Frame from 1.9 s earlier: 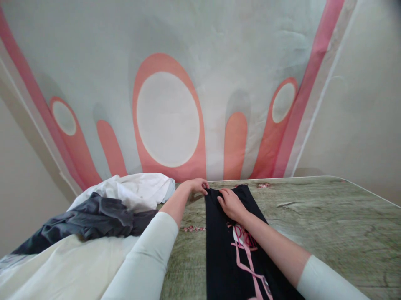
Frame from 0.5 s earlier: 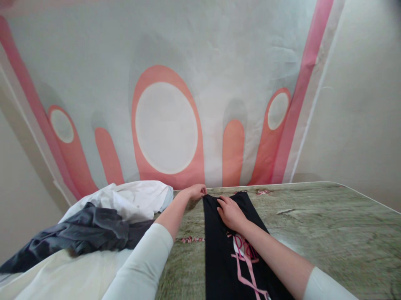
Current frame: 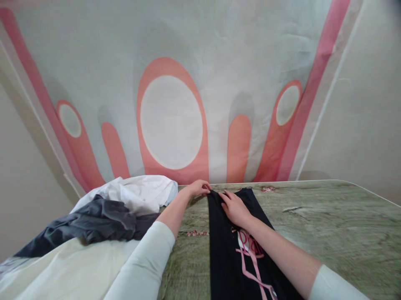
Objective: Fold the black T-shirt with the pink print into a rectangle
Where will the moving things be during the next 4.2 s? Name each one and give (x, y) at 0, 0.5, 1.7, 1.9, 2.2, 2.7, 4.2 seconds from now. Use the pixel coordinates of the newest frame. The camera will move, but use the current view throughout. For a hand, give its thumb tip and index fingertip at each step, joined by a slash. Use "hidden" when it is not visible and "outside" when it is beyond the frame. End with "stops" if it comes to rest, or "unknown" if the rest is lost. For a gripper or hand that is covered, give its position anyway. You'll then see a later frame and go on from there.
left hand: (210, 193)/(211, 192) (209, 192)/(209, 194) (224, 207)/(215, 196) (225, 207)/(215, 196) stops
right hand: (224, 204)/(219, 194) (223, 204)/(220, 196) (209, 189)/(210, 191) (208, 191)/(210, 193) (209, 189)/(209, 190) (217, 191)/(218, 193) (225, 196)/(225, 198)

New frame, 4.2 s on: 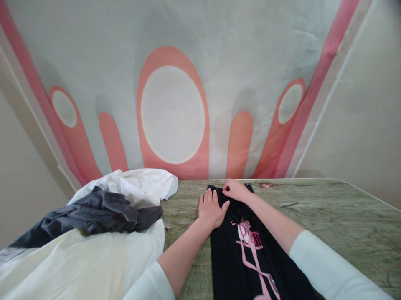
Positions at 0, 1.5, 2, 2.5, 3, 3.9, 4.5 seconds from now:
right hand: (225, 191)/(225, 193) (267, 201)/(259, 192) (237, 199)/(240, 197) (243, 197)/(239, 193) (227, 207)/(223, 197) (219, 209)/(216, 197) (218, 218)/(216, 202)

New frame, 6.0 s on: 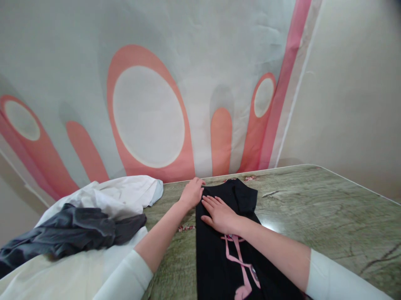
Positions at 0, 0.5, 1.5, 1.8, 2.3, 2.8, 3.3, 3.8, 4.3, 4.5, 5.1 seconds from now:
left hand: (202, 188)/(205, 184) (202, 195)/(205, 191) (206, 198)/(205, 191) (207, 198)/(208, 194) (206, 199)/(205, 191) (207, 201)/(206, 191) (207, 201)/(206, 192) (207, 201)/(206, 192) (208, 201)/(206, 192) (207, 200)/(206, 192) (232, 217)/(227, 202)
right hand: (201, 219)/(201, 202) (229, 190)/(227, 186) (230, 194)/(225, 189) (218, 201)/(217, 195) (215, 205)/(212, 197) (213, 191)/(211, 191) (205, 188)/(207, 189) (206, 186)/(207, 186) (217, 201)/(215, 195) (223, 201)/(221, 196) (245, 187)/(245, 189)

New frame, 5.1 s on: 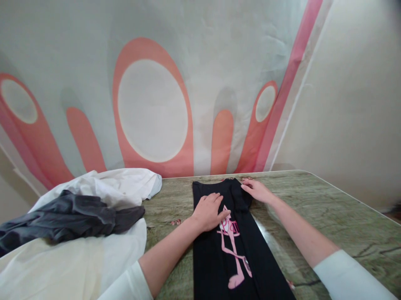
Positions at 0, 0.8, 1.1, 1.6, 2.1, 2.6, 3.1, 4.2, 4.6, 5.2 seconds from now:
left hand: (230, 212)/(225, 199) (230, 215)/(227, 200) (217, 192)/(218, 186) (216, 202)/(219, 193) (217, 198)/(215, 191) (216, 199)/(212, 189) (215, 200)/(211, 191) (212, 196)/(211, 190) (211, 199)/(214, 193) (210, 198)/(212, 190)
right hand: (242, 186)/(242, 188) (238, 184)/(239, 185) (220, 183)/(220, 180) (238, 177)/(235, 175) (230, 177)/(226, 175) (226, 178)/(225, 178) (230, 183)/(229, 181) (227, 210)/(223, 210) (234, 202)/(227, 199) (223, 190)/(223, 180)

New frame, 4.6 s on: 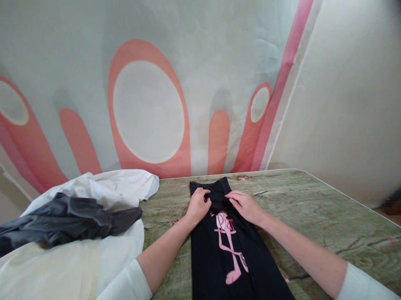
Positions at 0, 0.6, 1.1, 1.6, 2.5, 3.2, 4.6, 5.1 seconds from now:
left hand: (208, 199)/(211, 193) (207, 197)/(209, 190) (208, 197)/(210, 191) (224, 209)/(226, 205) (227, 210)/(232, 208) (224, 210)/(228, 210) (204, 194)/(205, 188) (201, 194)/(203, 187)
right hand: (230, 200)/(224, 198) (220, 190)/(220, 180) (235, 202)/(232, 204) (236, 220)/(238, 223) (251, 212)/(248, 214) (244, 240)/(247, 245) (236, 218)/(230, 206) (218, 195)/(218, 185)

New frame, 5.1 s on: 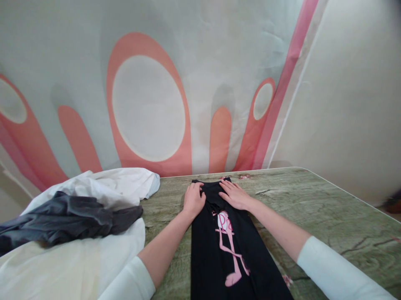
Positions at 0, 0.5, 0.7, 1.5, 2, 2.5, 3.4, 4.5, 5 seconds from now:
black T-shirt with pink print: (228, 237) (228, 231) (226, 228) stops
left hand: (203, 193)/(204, 185) (211, 195)/(214, 190) (213, 198)/(215, 192) (217, 201)/(215, 199) (217, 200)/(215, 198) (214, 199)/(216, 197) (201, 188)/(204, 185) (204, 180)/(206, 179) (218, 189)/(219, 189)

